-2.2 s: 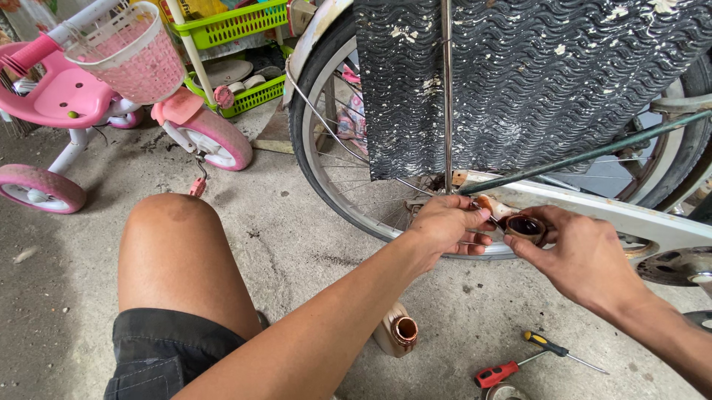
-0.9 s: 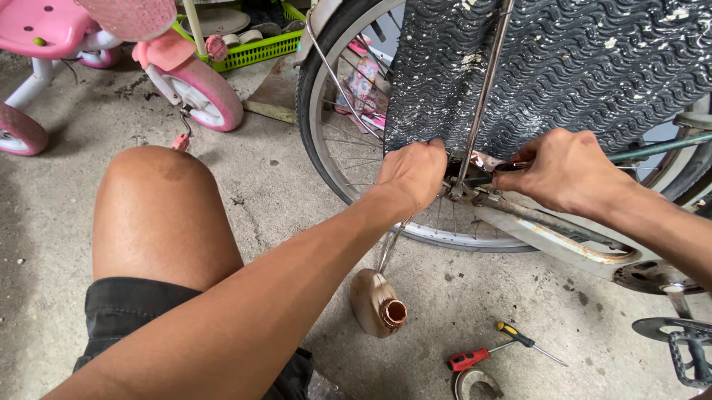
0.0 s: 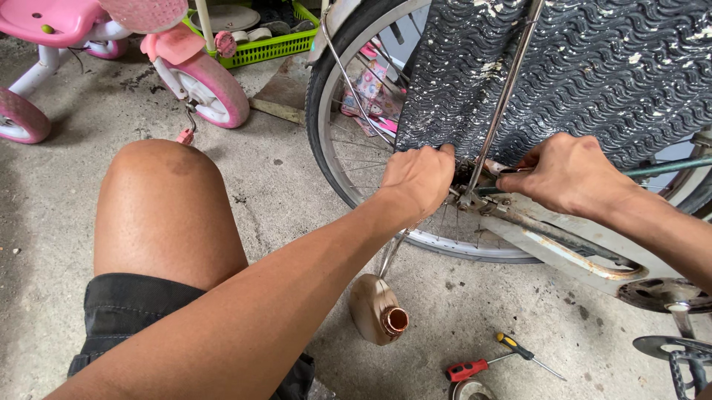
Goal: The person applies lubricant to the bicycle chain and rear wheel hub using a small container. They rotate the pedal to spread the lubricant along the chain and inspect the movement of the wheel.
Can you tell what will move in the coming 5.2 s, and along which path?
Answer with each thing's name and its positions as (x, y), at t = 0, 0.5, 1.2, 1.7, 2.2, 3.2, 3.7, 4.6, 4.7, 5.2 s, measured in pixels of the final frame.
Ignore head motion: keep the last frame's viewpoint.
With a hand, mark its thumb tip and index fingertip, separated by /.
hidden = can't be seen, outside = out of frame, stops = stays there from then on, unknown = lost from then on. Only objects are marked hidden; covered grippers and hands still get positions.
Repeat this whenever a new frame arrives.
small oil cup with spout: (510, 171) (508, 177) (520, 185) (527, 187) (531, 189) (514, 179) (505, 177) (496, 185) stops
black bicycle pedal and crank: (692, 373) (692, 373) (687, 371) (692, 375) hidden hidden hidden hidden hidden (702, 299)
left hand: (432, 167)/(437, 160) (434, 171)/(438, 167) (367, 157)/(364, 160) (347, 140)/(357, 104) (342, 198)/(338, 200) (365, 152)/(356, 120) (370, 153)/(360, 142) (425, 151)/(371, 126) (422, 138)/(367, 125) (424, 135)/(391, 176)
right hand: (501, 184)/(527, 182) (498, 186)/(523, 191) (510, 196)/(531, 192) (516, 200)/(540, 190) (522, 201)/(542, 190) (506, 194)/(521, 174) (493, 188)/(517, 170) (482, 195)/(515, 203) (482, 194)/(516, 206) (481, 191)/(512, 196)

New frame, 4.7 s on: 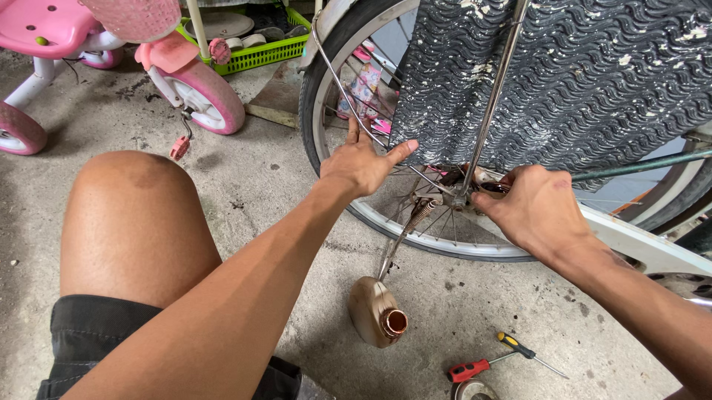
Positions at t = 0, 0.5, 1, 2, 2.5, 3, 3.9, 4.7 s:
black bicycle pedal and crank: hidden (696, 300) (696, 303) (701, 283) hidden hidden hidden hidden
left hand: (416, 142)/(363, 130) (419, 139)/(387, 181) (437, 145)/(403, 175) (437, 141)/(400, 163) (437, 137)/(412, 177) (440, 139)/(397, 168) (437, 139)/(391, 155) (436, 142)/(407, 171)
right hand: (477, 197)/(511, 209) (476, 195)/(507, 200) (475, 195)/(510, 198) (478, 188)/(505, 188) (478, 187)/(510, 191) (479, 188)/(510, 192) (475, 188)/(507, 191) (478, 185)/(507, 184)

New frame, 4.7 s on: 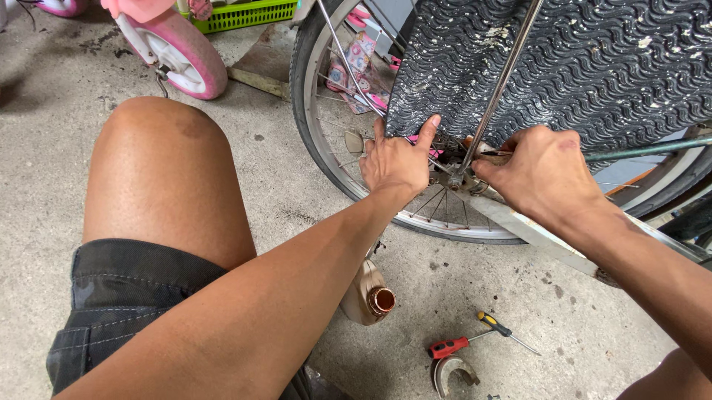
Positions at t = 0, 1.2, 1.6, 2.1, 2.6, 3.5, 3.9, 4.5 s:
black bicycle pedal and crank: hidden hidden (688, 243) (683, 244) (656, 278) (616, 292) (606, 288) (589, 288)
left hand: (437, 118)/(402, 148) (438, 117)/(375, 116) (438, 120)/(379, 119) (439, 118)/(401, 151) (438, 119)/(397, 142) (440, 117)/(383, 138) (440, 116)/(378, 130) (441, 119)/(398, 152)

